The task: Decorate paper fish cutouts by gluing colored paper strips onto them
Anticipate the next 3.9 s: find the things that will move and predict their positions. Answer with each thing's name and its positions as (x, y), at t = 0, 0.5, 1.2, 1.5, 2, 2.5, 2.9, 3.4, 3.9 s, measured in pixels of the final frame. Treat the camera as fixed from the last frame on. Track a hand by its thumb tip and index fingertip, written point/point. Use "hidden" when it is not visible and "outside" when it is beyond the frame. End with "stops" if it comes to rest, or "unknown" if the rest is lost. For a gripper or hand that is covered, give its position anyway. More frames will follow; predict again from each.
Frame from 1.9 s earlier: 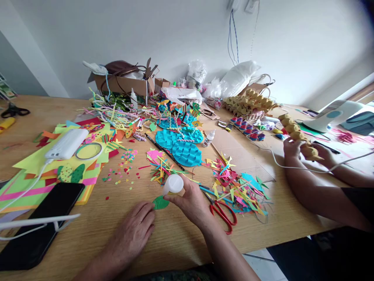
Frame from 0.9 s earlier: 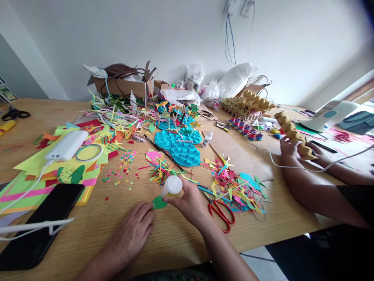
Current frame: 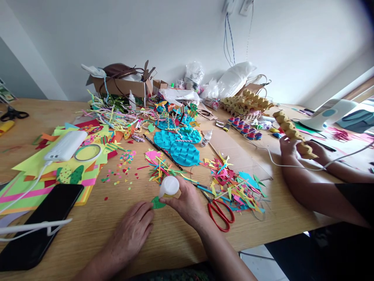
white glue bottle with yellow label: (170, 187) (168, 190) (166, 194) (165, 195) (171, 190) (168, 190) (180, 183) (191, 177) (188, 183)
left hand: (149, 218)/(156, 215) (149, 218)/(156, 215) (149, 219)/(156, 214) (148, 219)/(156, 213) (149, 218)/(156, 214) (148, 219)/(156, 215) (148, 220)/(156, 215) (149, 205)/(155, 198) (190, 190)/(187, 179)
right hand: (158, 198)/(165, 189) (159, 200)/(165, 191) (155, 204)/(162, 195) (153, 206)/(162, 197) (161, 199)/(167, 187) (157, 199)/(164, 191) (170, 193)/(173, 183) (196, 174)/(192, 176) (197, 182)/(184, 184)

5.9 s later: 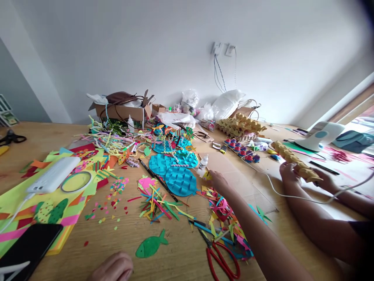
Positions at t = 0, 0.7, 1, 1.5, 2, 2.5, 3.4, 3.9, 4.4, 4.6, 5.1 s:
long yellow paper strip: (182, 211) (182, 211) (182, 211) (182, 211) hidden hidden hidden hidden (181, 228) (188, 242) outside
right hand: (206, 179)/(207, 176) (204, 177)/(205, 173) (205, 178)/(206, 174) (211, 180)/(208, 173) (176, 206)/(173, 207) (166, 201)/(165, 203) (183, 184)/(180, 187) (175, 202)/(172, 205) (195, 210)/(193, 213) (181, 223)/(174, 219) (164, 268)/(158, 268)

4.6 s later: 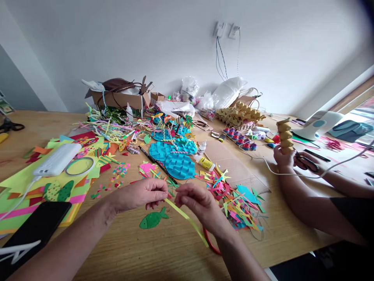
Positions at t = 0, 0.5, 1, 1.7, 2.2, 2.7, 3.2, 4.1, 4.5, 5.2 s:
long yellow paper strip: (186, 216) (175, 252) (161, 252) (177, 212) (168, 250) (162, 253) (155, 252) (153, 251) stops
left hand: (173, 195)/(163, 201) (158, 220)/(151, 222) (148, 214)/(144, 221) (145, 209)/(150, 209) (153, 209)/(145, 221) (151, 214)/(148, 217) (147, 213)/(145, 219) stops
right hand: (181, 197)/(174, 194) (165, 234)/(160, 235) (157, 235)/(153, 238) (170, 213)/(171, 212) (165, 230)/(156, 231) (162, 233)/(152, 231) (152, 235)/(150, 239) (149, 238)/(150, 240) stops

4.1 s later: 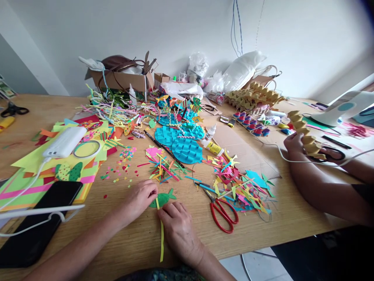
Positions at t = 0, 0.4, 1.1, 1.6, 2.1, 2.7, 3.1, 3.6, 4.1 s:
left hand: (155, 193)/(154, 198) (155, 193)/(155, 199) (154, 194)/(154, 198) (151, 189)/(156, 193) (156, 205)/(160, 212) (153, 212)/(161, 212) (150, 209)/(159, 211) (146, 189)/(159, 191) (143, 187)/(155, 186)
right hand: (159, 215)/(159, 217) (159, 216)/(160, 218) (159, 216)/(159, 218) (160, 217)/(159, 219) (160, 217)/(159, 219) (161, 215)/(160, 220) (174, 204)/(168, 205) (174, 166)/(171, 167) (166, 163)/(165, 166)

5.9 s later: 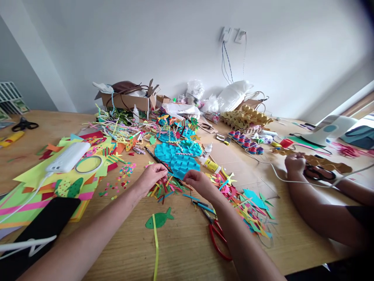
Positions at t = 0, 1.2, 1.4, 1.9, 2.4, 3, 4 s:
short blue paper strip: (182, 182) (170, 206) (164, 210) (158, 221) stops
left hand: (171, 173)/(167, 175) (169, 202)/(166, 204) (166, 206)/(164, 210) (155, 215)/(154, 219) (155, 212)/(155, 218) stops
right hand: (187, 180)/(185, 181) (177, 213)/(171, 215) (171, 221)/(167, 224) (160, 233)/(161, 241) (159, 235)/(159, 239) (158, 235)/(159, 241) (158, 236)/(158, 242)

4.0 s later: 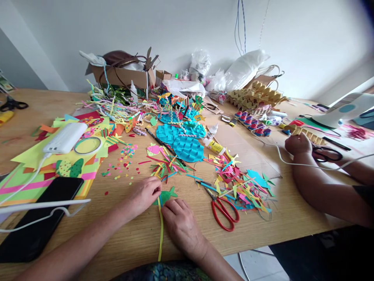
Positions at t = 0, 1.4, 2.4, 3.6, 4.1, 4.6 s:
left hand: (158, 190)/(159, 195) (150, 211)/(163, 212) (148, 209)/(159, 212) (150, 244)/(155, 239) (158, 246)/(157, 250) (150, 235)/(151, 247)
right hand: (162, 211)/(163, 216) (166, 197)/(164, 201) (166, 198)/(165, 202) (172, 223)/(169, 229) (172, 221)/(168, 225) (164, 226)/(157, 226)

